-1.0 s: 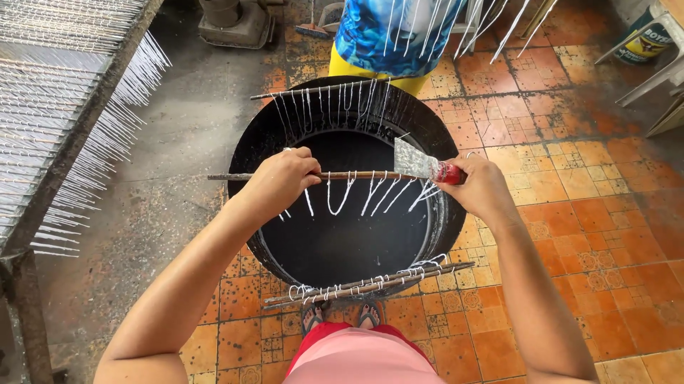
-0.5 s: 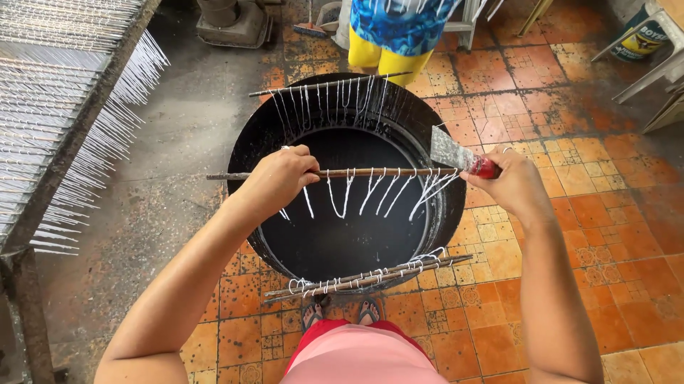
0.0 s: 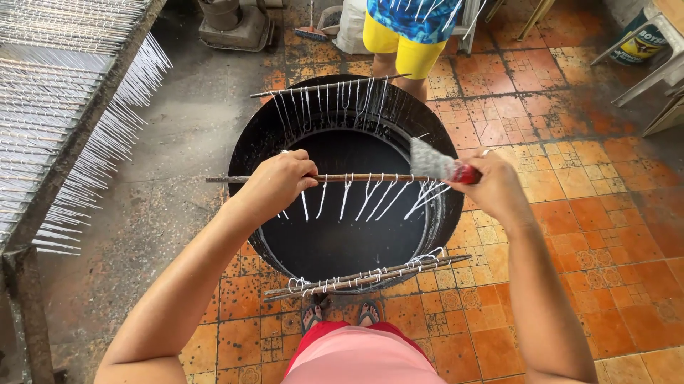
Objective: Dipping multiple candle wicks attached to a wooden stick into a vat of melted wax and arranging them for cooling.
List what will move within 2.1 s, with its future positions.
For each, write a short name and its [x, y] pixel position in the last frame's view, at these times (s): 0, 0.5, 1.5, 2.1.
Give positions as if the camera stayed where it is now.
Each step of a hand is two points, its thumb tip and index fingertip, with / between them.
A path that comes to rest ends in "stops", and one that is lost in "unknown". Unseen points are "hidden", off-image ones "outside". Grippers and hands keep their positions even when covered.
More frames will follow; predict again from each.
left hand: [315, 182]/[309, 181] [310, 182]/[304, 181] [308, 177]/[303, 173] [375, 182]/[372, 171]
right hand: [448, 186]/[455, 170] [457, 186]/[460, 170] [464, 184]/[465, 171] [465, 189]/[469, 176]

